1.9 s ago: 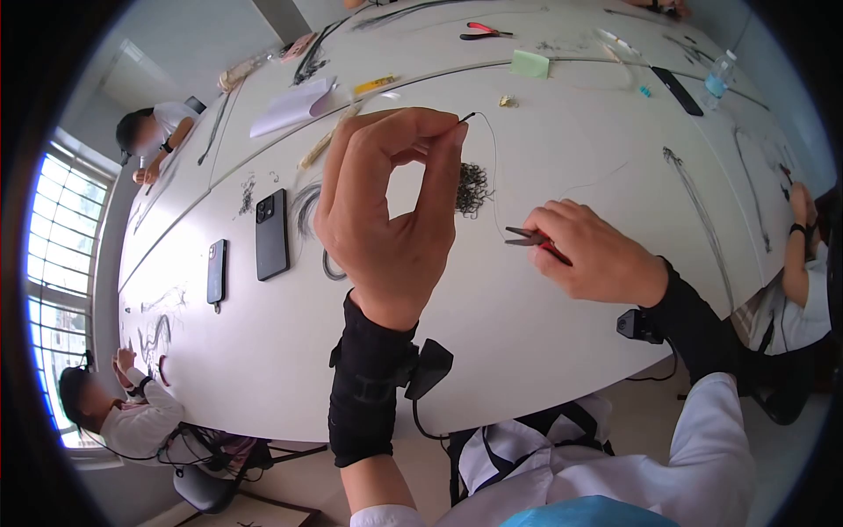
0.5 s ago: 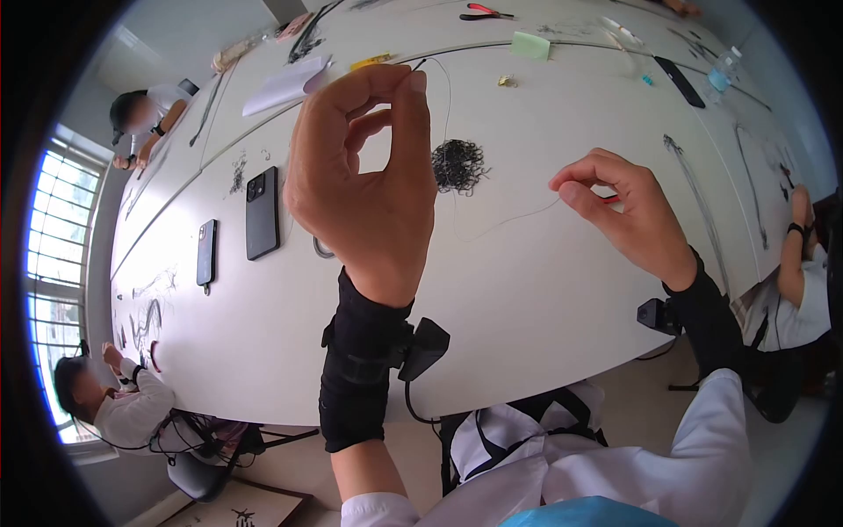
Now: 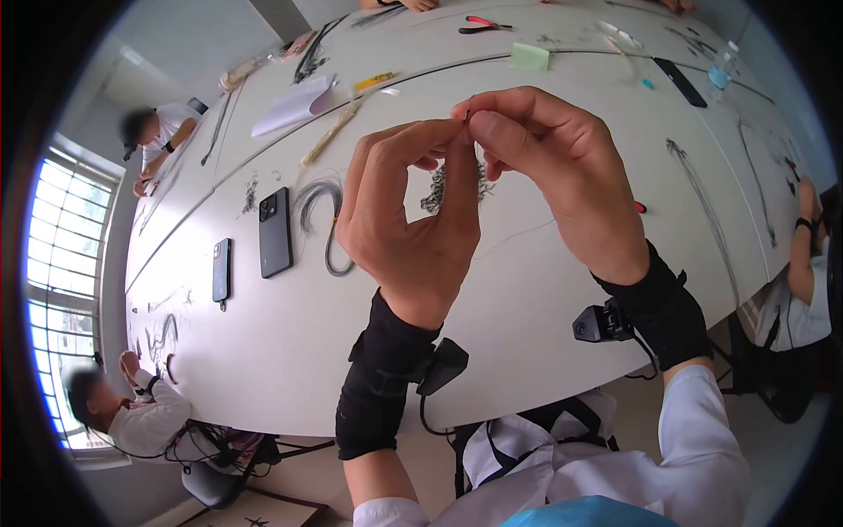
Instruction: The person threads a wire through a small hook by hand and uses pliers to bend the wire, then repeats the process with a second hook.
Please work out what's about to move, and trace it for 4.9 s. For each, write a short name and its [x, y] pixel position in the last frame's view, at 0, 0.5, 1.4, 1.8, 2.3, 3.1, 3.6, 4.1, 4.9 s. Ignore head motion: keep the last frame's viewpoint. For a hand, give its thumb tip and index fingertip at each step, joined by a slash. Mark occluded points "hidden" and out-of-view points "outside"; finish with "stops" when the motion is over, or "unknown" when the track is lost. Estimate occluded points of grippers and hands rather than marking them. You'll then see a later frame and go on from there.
thin wire with small black hook attached: [468, 116] [483, 111] [484, 133] [484, 130] [482, 138] stops
left hand: [459, 135]/[446, 129] [481, 140]/[475, 123] [472, 144]/[468, 128] [472, 141]/[465, 131] [471, 146]/[465, 134] [469, 151]/[463, 137] [463, 153]/[461, 137] stops
right hand: [483, 123]/[457, 116] [506, 113]/[474, 127] [495, 136]/[487, 137] [496, 145]/[495, 136] [501, 146]/[500, 131] [499, 140]/[500, 132] [498, 141]/[498, 132] [500, 143]/[499, 133] [495, 149]/[493, 134]

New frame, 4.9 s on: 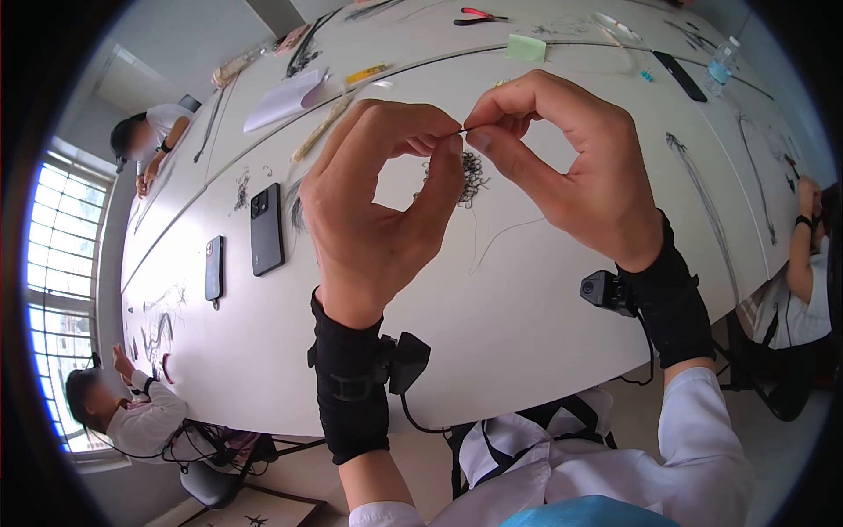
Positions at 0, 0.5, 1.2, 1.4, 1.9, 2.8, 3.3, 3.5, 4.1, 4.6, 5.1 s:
thin wire with small black hook attached: [465, 130] [464, 123] [640, 136] [658, 140] [684, 148] hidden hidden hidden hidden hidden hidden
thin wire strand: hidden hidden hidden hidden hidden hidden hidden hidden [331, 262] [456, 192] [496, 258]
left hand: [446, 144]/[443, 129] [443, 135]/[434, 121] [615, 399]/[635, 379] [591, 398]/[612, 366] [569, 368]/[573, 337] [274, 193]/[277, 165] [328, 214]/[317, 216] [331, 218]/[321, 212] [328, 210]/[320, 209] [320, 207]/[312, 202] [354, 142]/[366, 153]

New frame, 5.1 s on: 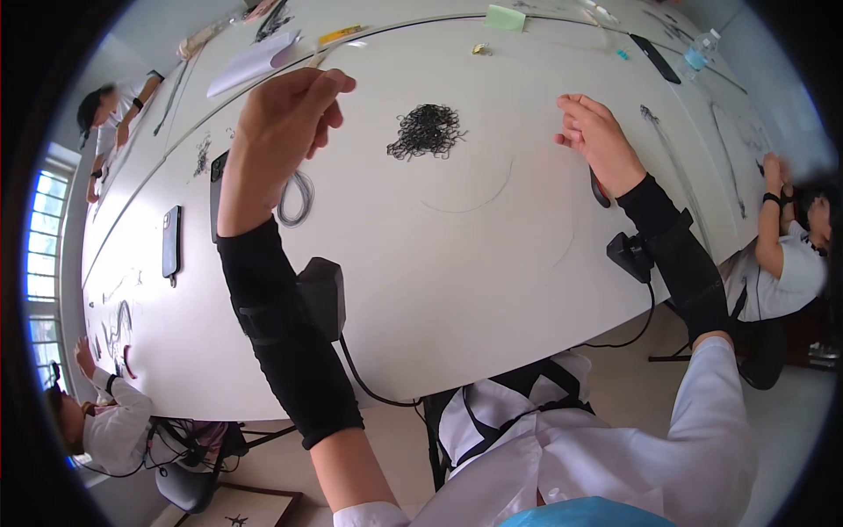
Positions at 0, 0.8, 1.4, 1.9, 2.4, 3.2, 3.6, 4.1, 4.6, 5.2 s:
red-handled pliers: [598, 188] [595, 151] [596, 137] [596, 121] stops
thin wire strand: [481, 204] [412, 131] [482, 81] [556, 105] [550, 118] [516, 215] [507, 213] [505, 211] [503, 204] [500, 203]
small black hook: hidden hidden hidden hidden hidden [405, 120] [422, 133] [433, 84] [432, 70] [435, 63]
left hand: [341, 71]/[349, 89] [260, 21]/[305, 11] [450, 119]/[441, 134] [407, 143]/[405, 135] [399, 125]/[396, 124] [401, 113]/[402, 120] [418, 131]/[420, 140] [420, 91]/[425, 82] [426, 74]/[429, 76] [433, 72]/[435, 66]
right hand: [563, 101]/[562, 112] [599, 193]/[601, 168] outside outside outside/[501, 23] [427, 105]/[427, 113] [438, 85]/[439, 90] [447, 78]/[446, 102] [445, 66]/[445, 91] [449, 59]/[456, 90]

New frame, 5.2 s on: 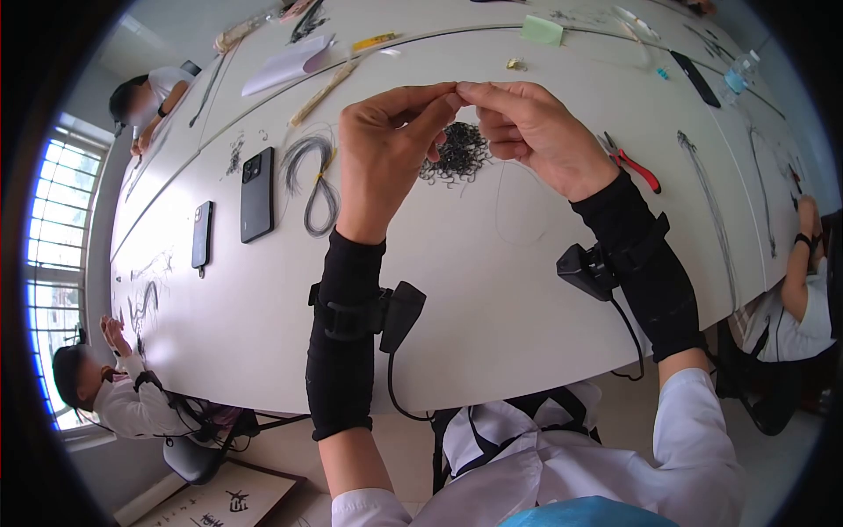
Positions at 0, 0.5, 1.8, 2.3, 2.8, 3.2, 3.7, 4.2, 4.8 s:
small black hook: [456, 91] [455, 89] [445, 86] [452, 94] [409, 73] [423, 78] [456, 104] [457, 92] [433, 69]
left hand: [453, 101]/[456, 93] [449, 89]/[452, 88] [434, 89]/[447, 94] [438, 98]/[449, 100] [399, 74]/[410, 83] [418, 75]/[417, 89] [459, 104]/[458, 124] [446, 89]/[462, 105] [421, 76]/[442, 84]
right hand: [468, 88]/[476, 120] [473, 88]/[464, 112] [472, 80]/[470, 95] [462, 100]/[469, 126] [459, 148]/[459, 168] [469, 101]/[467, 89] [472, 95]/[460, 94] [468, 87]/[464, 82] [452, 147]/[453, 125]

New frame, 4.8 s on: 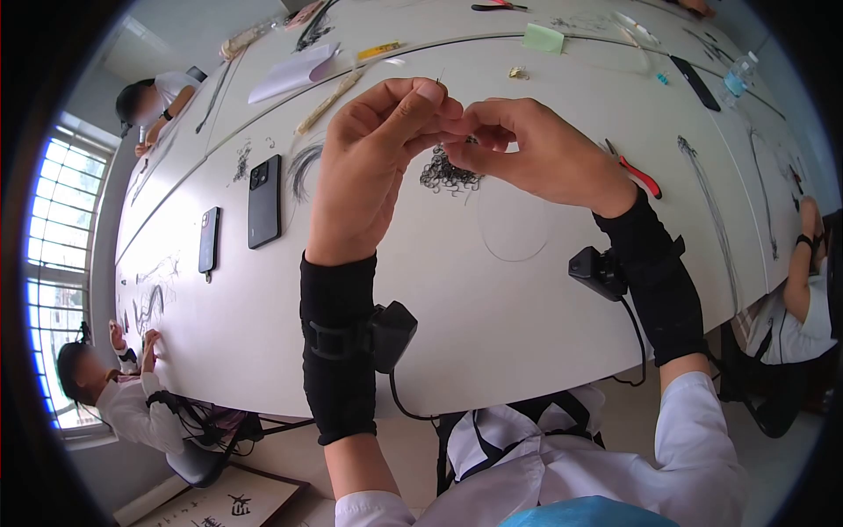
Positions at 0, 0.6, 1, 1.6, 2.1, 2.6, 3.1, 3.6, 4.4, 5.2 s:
thin wire strand: [511, 260] [450, 96] [492, 201] [516, 197] [518, 199] stops
small black hook: [439, 82] [311, 153] [443, 138] [465, 135] [465, 135] [455, 130] [458, 133] [462, 132] stops
left hand: [427, 89]/[447, 96] [308, 157]/[308, 160] [430, 142]/[426, 134] [451, 145]/[449, 135] [455, 146]/[452, 134] [442, 134]/[437, 125] [448, 137]/[437, 128] [451, 139]/[446, 129] [454, 137]/[453, 124] [451, 133]/[450, 126]
right hand: [457, 158]/[458, 135] [631, 23]/[609, 18] [501, 92]/[490, 101] [475, 124]/[468, 131] [472, 127]/[458, 128] [480, 101]/[480, 112] [469, 126]/[479, 126] [467, 129]/[472, 130] [474, 128]/[475, 141] [481, 119]/[486, 128]

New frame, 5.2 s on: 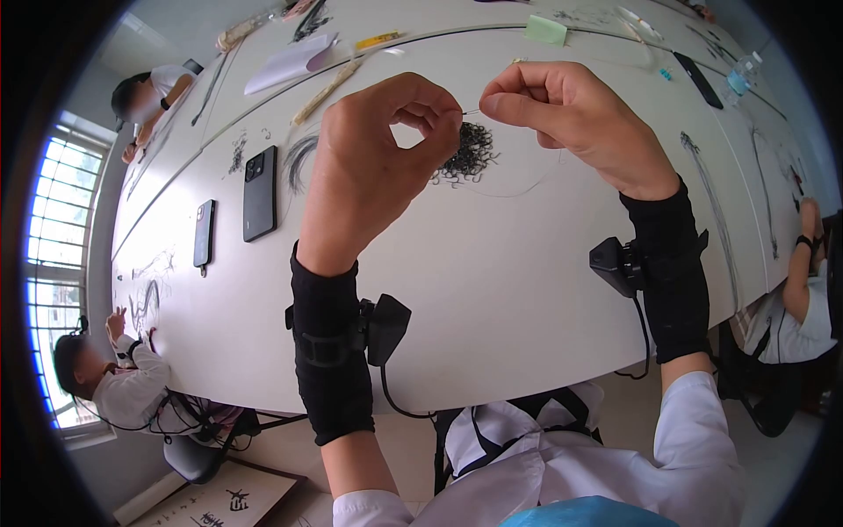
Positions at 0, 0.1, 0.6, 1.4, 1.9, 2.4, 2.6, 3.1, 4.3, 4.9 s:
thin wire strand: [527, 191] [527, 190] [522, 194] [526, 194] [503, 199] [523, 206] [518, 204] [517, 204] [526, 208] [506, 206]
small black hook: [464, 113] [464, 112] [450, 98] [472, 90] [456, 65] [490, 93] [492, 96] [474, 84] [482, 91] [469, 80]
left hand: [453, 121]/[451, 114] [457, 121]/[452, 115] [440, 111]/[438, 99] [456, 104]/[454, 84] [443, 76]/[436, 65] [474, 101]/[469, 94] [477, 103]/[471, 96] [463, 101]/[457, 87] [470, 106]/[465, 93] [458, 87]/[450, 81]
right hand: [485, 106]/[488, 117] [486, 101]/[487, 111] [472, 115]/[477, 113] [487, 85]/[475, 96] [475, 103]/[480, 93] [494, 74]/[492, 72] [497, 82]/[494, 81] [502, 86]/[505, 89] [510, 84]/[512, 89] [488, 96]/[494, 89]

